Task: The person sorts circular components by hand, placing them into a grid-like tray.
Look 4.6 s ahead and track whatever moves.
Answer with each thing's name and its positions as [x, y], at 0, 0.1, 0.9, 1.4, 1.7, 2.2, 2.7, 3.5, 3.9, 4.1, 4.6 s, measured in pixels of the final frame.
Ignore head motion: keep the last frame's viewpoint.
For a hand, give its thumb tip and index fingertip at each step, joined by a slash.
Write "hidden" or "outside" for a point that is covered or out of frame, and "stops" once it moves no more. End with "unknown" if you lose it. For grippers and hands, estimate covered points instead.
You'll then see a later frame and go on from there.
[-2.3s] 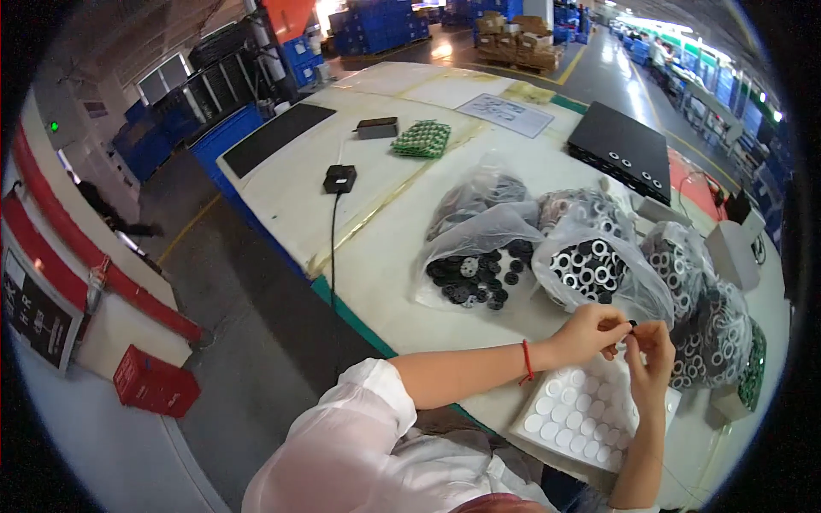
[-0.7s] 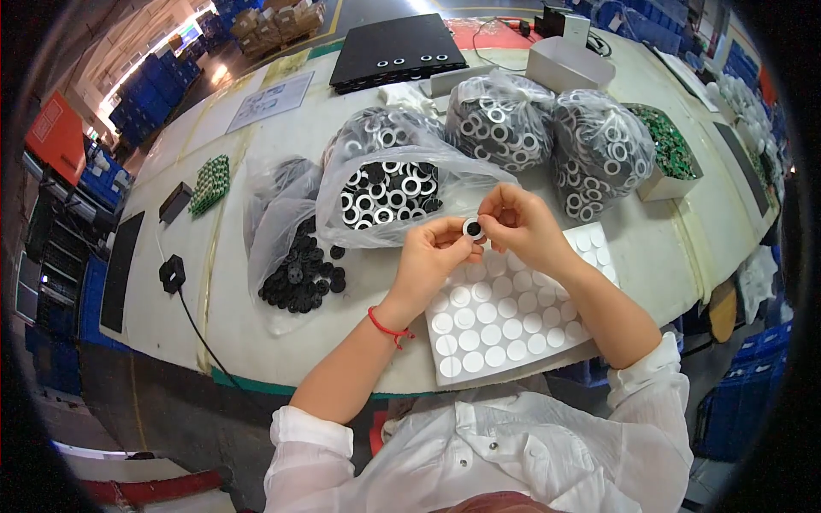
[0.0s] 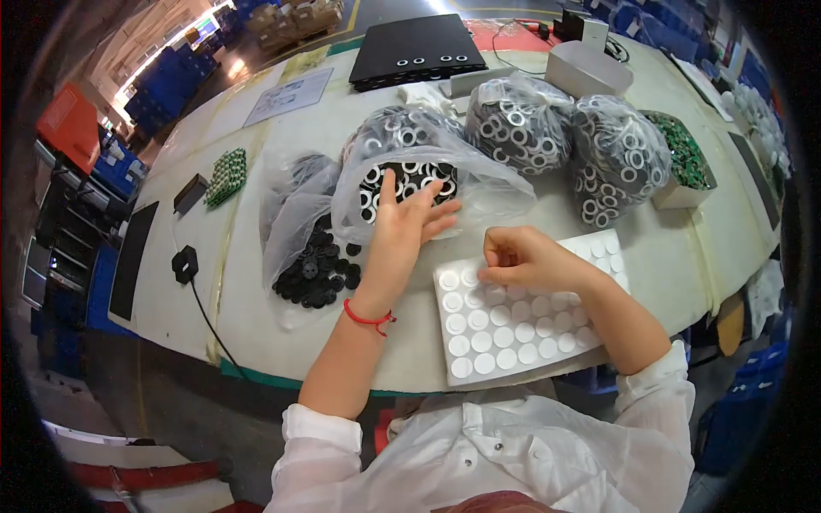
handful of black discs: hidden hidden hidden [324, 217] [403, 265] [462, 272] [472, 277] [475, 283] [468, 270] [465, 267] [449, 266]
black disc with white ring: hidden hidden hidden hidden hidden hidden [491, 258] [493, 259] [493, 260] [487, 256] [454, 216]
left hand: [430, 190]/[415, 169] [432, 199]/[433, 181] [357, 204]/[346, 197] [324, 199]/[329, 218] [413, 245]/[391, 279] [468, 245]/[486, 277] [482, 249]/[503, 265] [485, 253]/[502, 276] [491, 266]/[502, 277] [492, 266]/[500, 268] [458, 230]/[474, 230]
right hand: [485, 274]/[503, 266] [486, 272]/[504, 265] [491, 283]/[498, 274] [493, 283]/[496, 275] [507, 257]/[512, 251] [541, 259]/[537, 254] [542, 269]/[542, 262] [503, 250]/[508, 245] [502, 251]/[510, 245] [500, 254]/[511, 249] [495, 261]/[512, 255]

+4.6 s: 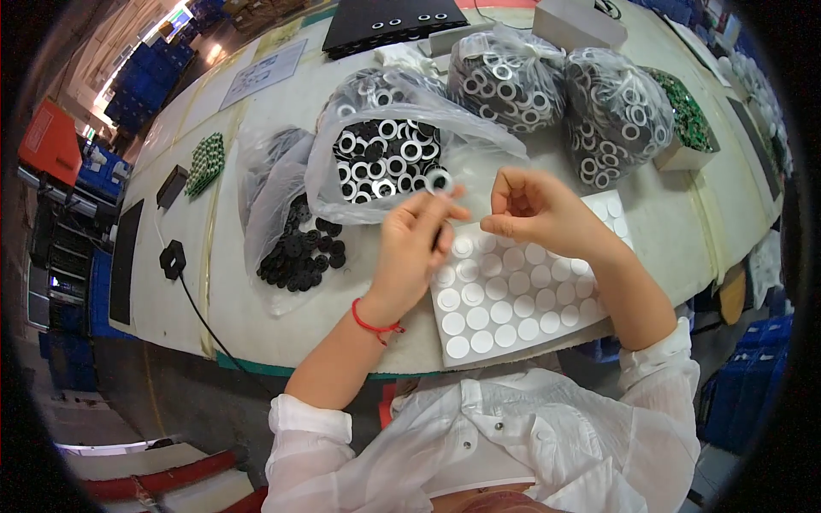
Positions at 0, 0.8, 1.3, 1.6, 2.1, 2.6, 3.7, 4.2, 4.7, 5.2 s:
handful of black discs: [436, 237] [453, 253] [449, 256] [440, 254] [464, 248] [444, 245] [456, 256] [445, 244] [432, 231] [441, 249]
black disc with white ring: hidden hidden hidden hidden hidden hidden hidden [470, 228] [450, 219] [459, 211]
left hand: [443, 197]/[462, 196] [468, 220]/[486, 214] [468, 225]/[485, 222] [456, 220]/[474, 220] [483, 218]/[489, 226] [449, 206]/[465, 225] [467, 228]/[481, 235] [473, 239]/[483, 233] [464, 224]/[462, 224] [456, 204]/[462, 229]
right hand: [487, 230]/[506, 222] [524, 255]/[516, 251] [510, 257]/[512, 249] [512, 284]/[513, 278] [489, 221]/[485, 210] [477, 218]/[484, 210] [478, 221]/[473, 199] [485, 222]/[484, 199] [463, 232]/[475, 212] [463, 234]/[474, 217]

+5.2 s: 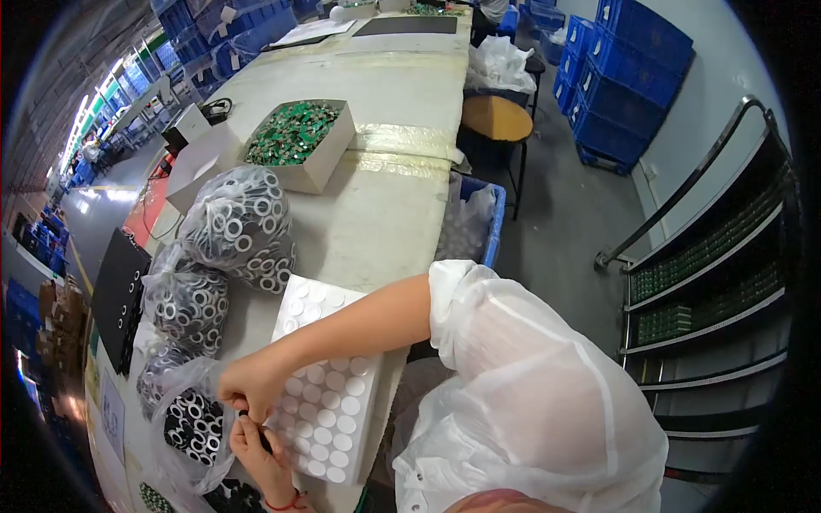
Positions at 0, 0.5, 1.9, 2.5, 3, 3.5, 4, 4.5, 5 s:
handful of black discs: [264, 441] [256, 445] [253, 447] [239, 430] hidden hidden hidden hidden hidden
left hand: [238, 414]/[260, 419] [227, 421]/[243, 420] [240, 430]/[238, 408] [224, 420]/[238, 411] [240, 412]/[250, 397] [243, 421]/[242, 397] [242, 416]/[249, 399] [245, 415]/[256, 399] [254, 417]/[258, 400]
right hand: [261, 422]/[253, 406] [256, 433]/[240, 421] [264, 407]/[262, 401] [286, 432]/[278, 434] [325, 462]/[319, 465] [329, 455]/[322, 454] [258, 434]/[254, 428] [243, 407]/[242, 396] [243, 403]/[241, 393]

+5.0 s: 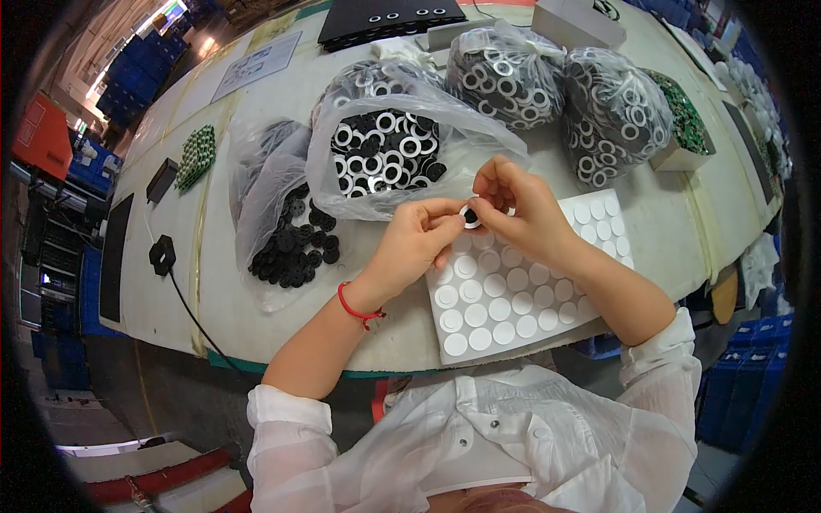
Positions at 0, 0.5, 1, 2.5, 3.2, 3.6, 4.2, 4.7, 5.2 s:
black disc with white ring: hidden hidden hidden [455, 219] [481, 223] [488, 222] [481, 224] [474, 216] [393, 163]
left hand: [462, 221]/[479, 213] [461, 219]/[469, 203] [392, 170]/[444, 182] [457, 216]/[467, 203] [478, 227]/[491, 214] [471, 221]/[490, 208] [475, 227]/[494, 213] [473, 225]/[483, 202] [406, 176]/[439, 170]
right hand: [476, 201]/[484, 193] [478, 213]/[482, 206] [462, 249]/[477, 235] [493, 289]/[496, 283] [494, 230]/[500, 227] [489, 217]/[496, 208] [483, 210]/[491, 208] [488, 217]/[493, 211] [480, 239]/[497, 230]

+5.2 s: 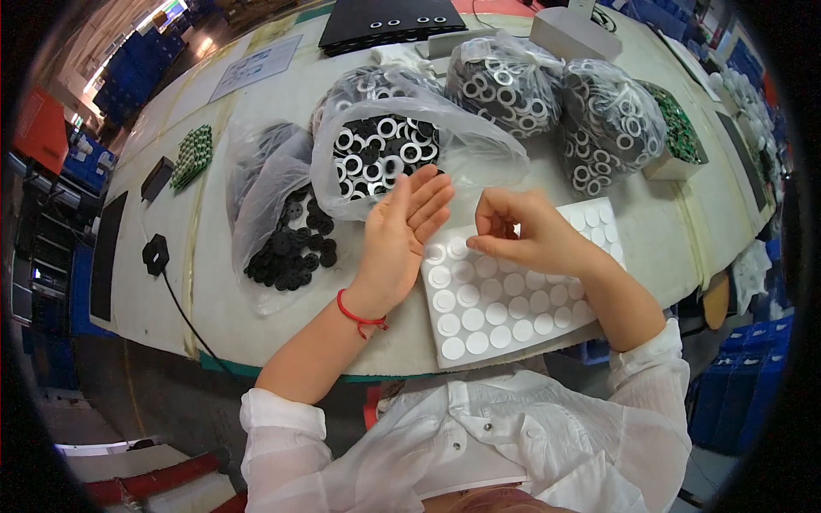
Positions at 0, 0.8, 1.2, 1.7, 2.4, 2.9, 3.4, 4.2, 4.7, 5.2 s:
handful of black discs: hidden hidden hidden hidden hidden hidden [377, 284] [487, 239] [487, 237] [489, 250]
left hand: [405, 181]/[437, 176] [318, 212]/[317, 219] [306, 190]/[291, 180] [324, 196]/[304, 172] [329, 194]/[312, 159] [262, 171]/[275, 178] [380, 246]/[375, 271] [499, 213]/[515, 228] [498, 208]/[517, 222] [500, 212]/[518, 233]
right hand: [478, 244]/[494, 235] [513, 237]/[505, 231] [513, 242]/[515, 235] [488, 241]/[491, 226] [481, 249]/[482, 225] [509, 246]/[508, 231] [532, 226]/[520, 218] [541, 235]/[540, 227] [545, 222]/[543, 217] [536, 231]/[543, 231]

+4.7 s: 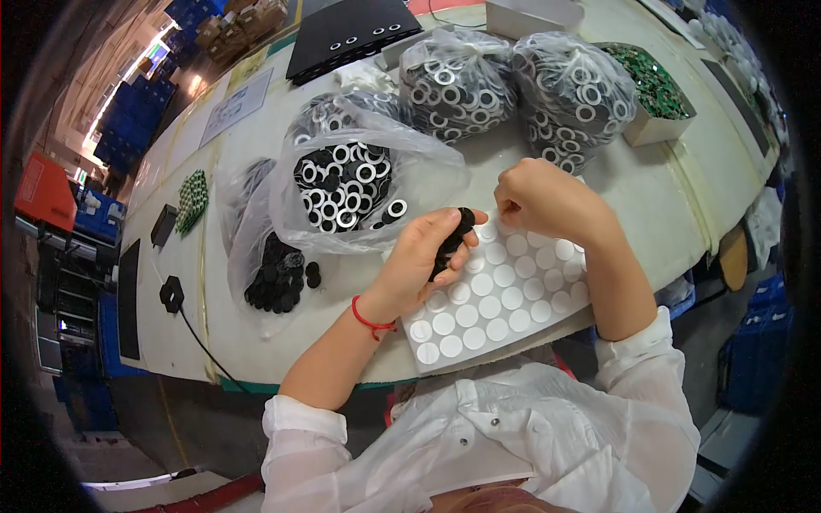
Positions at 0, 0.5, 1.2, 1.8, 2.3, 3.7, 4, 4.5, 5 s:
handful of black discs: [450, 241] [454, 253] [448, 246] [446, 239] [425, 241] [451, 258] [451, 257] [453, 258] [460, 264]
black disc with white ring: hidden hidden hidden hidden hidden [461, 212] [463, 213] [467, 216] [475, 224]
left hand: [455, 212]/[481, 221] [459, 214]/[483, 232] [474, 233]/[492, 242] [477, 235]/[485, 229] [410, 198]/[447, 190] [455, 209]/[483, 210] [458, 210]/[485, 209] [455, 209]/[487, 216] [470, 225]/[495, 229]
right hand: [516, 215]/[514, 210] [490, 230]/[500, 228] [487, 217]/[501, 219] [485, 223]/[504, 216] [494, 194]/[518, 194] [541, 208]/[539, 204] [538, 206]/[541, 202] [500, 239]/[513, 236] [486, 217]/[499, 221]

